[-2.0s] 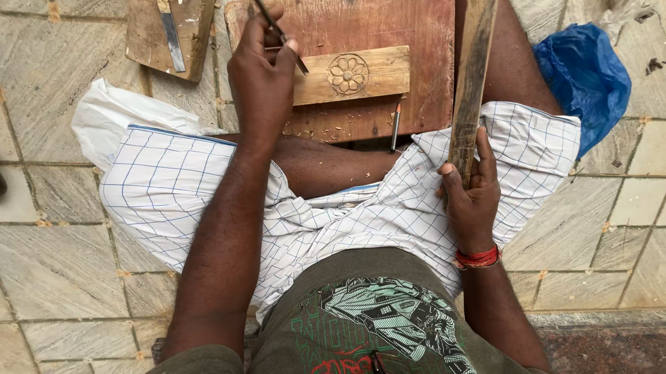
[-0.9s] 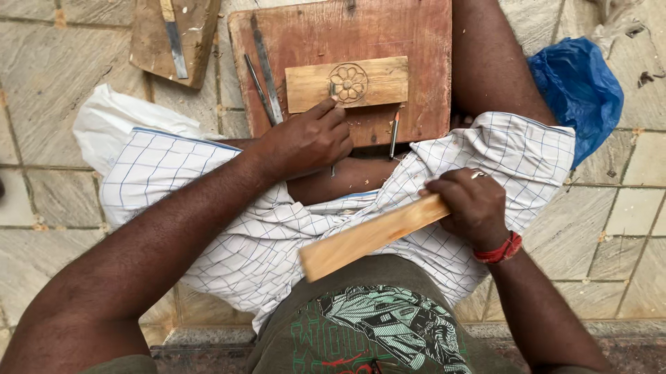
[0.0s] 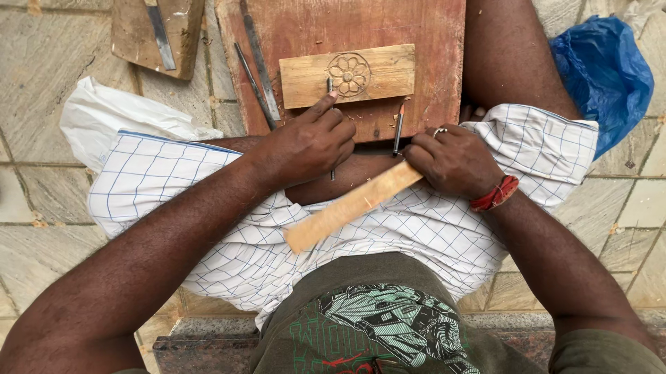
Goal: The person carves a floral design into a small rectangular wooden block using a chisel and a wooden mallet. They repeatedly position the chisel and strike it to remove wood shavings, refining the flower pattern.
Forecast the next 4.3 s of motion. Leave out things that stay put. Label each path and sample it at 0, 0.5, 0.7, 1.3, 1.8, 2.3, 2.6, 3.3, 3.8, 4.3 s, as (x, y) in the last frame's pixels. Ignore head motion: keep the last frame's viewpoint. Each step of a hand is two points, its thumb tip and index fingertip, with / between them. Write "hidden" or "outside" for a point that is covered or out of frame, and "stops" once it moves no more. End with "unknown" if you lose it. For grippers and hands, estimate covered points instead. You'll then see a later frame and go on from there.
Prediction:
thin metal carving chisel: (331, 129) (327, 129) (327, 126) (320, 127) (329, 125) (327, 125) (332, 116) (331, 41) (344, 41) (340, 46)
long wooden stick mallet: (369, 197) (365, 183) (367, 202) (352, 182) (356, 202) (354, 184) (358, 171) (486, 62) (423, 46) (507, 44)
left hand: (340, 143)/(333, 142) (332, 145)/(330, 141) (328, 144)/(329, 141) (321, 143)/(329, 132) (330, 141)/(330, 132) (327, 142)/(332, 129) (343, 131)/(353, 109) (332, 39)/(328, 37) (343, 47)/(343, 33) (341, 44)/(341, 33)
right hand: (406, 161)/(416, 155) (406, 155)/(416, 151) (405, 158)/(413, 154) (406, 160)/(411, 155) (401, 171)/(408, 162) (401, 159)/(412, 155) (407, 157)/(417, 154) (448, 112)/(510, 66) (461, 56)/(470, 18) (466, 30)/(457, 35)

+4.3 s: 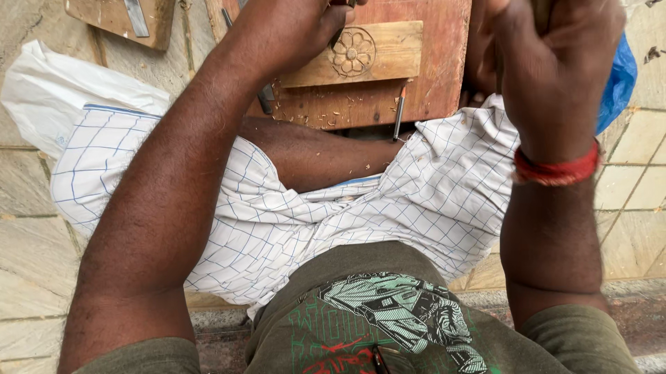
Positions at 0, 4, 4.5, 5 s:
thin metal carving chisel: (342, 17) (333, 0) (325, 6) (319, 9)
long wooden stick mallet: (539, 16) hidden hidden outside
left hand: (344, 15)/(344, 2) (324, 13)/outside (315, 14)/(311, 7) (317, 25)/(308, 17)

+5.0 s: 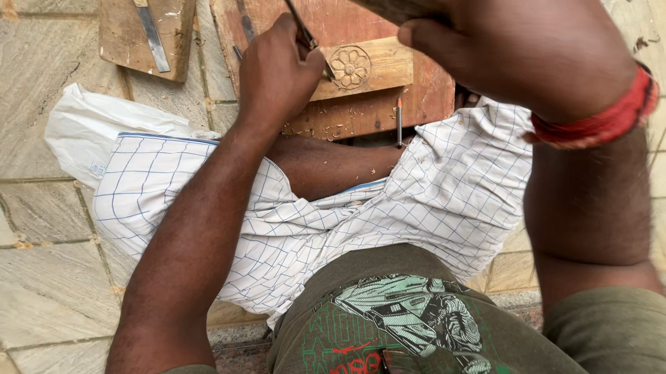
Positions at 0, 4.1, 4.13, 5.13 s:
thin metal carving chisel: (310, 39) (314, 55) (314, 55) (334, 61)
long wooden stick mallet: (401, 8) hidden hidden (522, 64)
left hand: (309, 54)/(301, 48) (312, 60)/(306, 62) (313, 59)/(306, 60) (329, 50)/(329, 49)

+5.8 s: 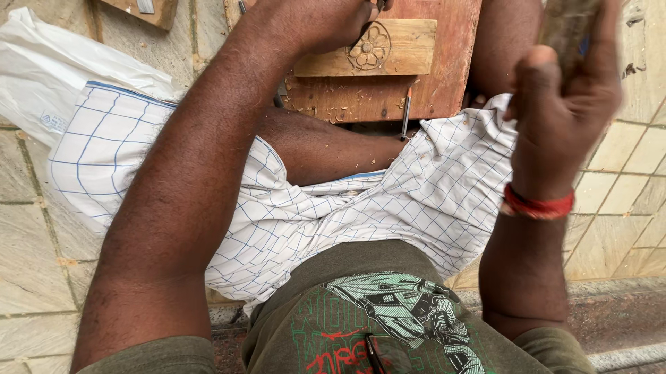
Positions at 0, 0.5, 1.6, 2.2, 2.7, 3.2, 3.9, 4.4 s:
thin metal carving chisel: (367, 19) hidden (361, 15) (355, 23) (348, 30) (279, 38) (275, 47) (284, 65)
long wooden stick mallet: (567, 31) (491, 31) hidden hidden hidden (495, 61) (453, 65) (447, 66)
left hand: (367, 6)/(365, 4) (356, 4)/(361, 2) (347, 7)/(355, 1) (345, 5)/(346, 6) (344, 6)/(340, 6) (298, 51)/(298, 46) (298, 50)/(293, 44) (302, 61)/(279, 36)
right hand: (523, 61)/(570, 10) (508, 52)/(529, 5) (541, 12)/(531, 22) (527, 4)/(521, 25) (507, 15)/(513, 35) (490, 96)/(507, 49) (445, 112)/(441, 104) (442, 112)/(442, 99)

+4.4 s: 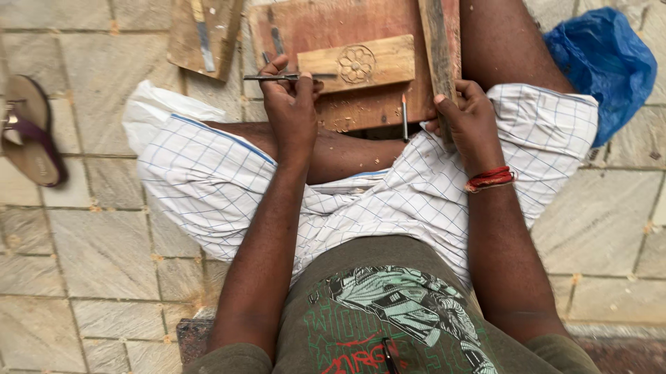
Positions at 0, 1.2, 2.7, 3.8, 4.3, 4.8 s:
thin metal carving chisel: (290, 77) (289, 56) (337, 104) (331, 107) stops
long wooden stick mallet: (438, 54) (436, 48) (330, 200) (332, 172) (340, 189) (340, 186)
left hand: (302, 71)/(285, 57) (296, 53)/(290, 48) (338, 111)/(331, 112) (331, 115)/(331, 108) stops
right hand: (439, 95)/(444, 85) (435, 89)/(448, 70) (382, 168)/(376, 152) (380, 159)/(383, 150) (387, 161)/(388, 149) (385, 158)/(389, 148)

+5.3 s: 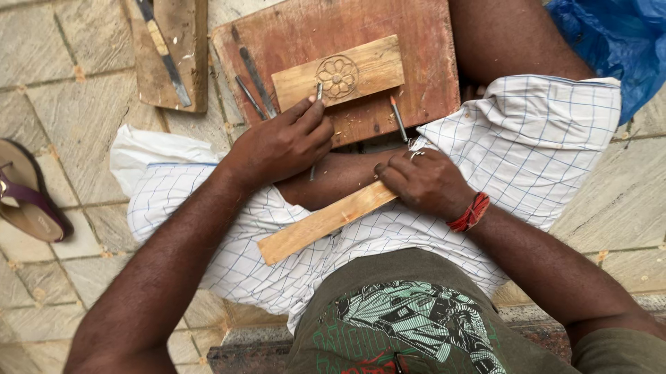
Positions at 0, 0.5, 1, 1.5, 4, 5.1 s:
thin metal carving chisel: (316, 132) (314, 130) (311, 131) (301, 132) (327, 50) (297, 64)
long wooden stick mallet: (341, 215) (334, 198) (332, 191) (332, 184) hidden hidden
left hand: (316, 132)/(323, 127) (312, 132)/(320, 127) (310, 136)/(314, 128) (297, 112)/(311, 107) (314, 38)/(318, 44) (293, 76)/(285, 60)

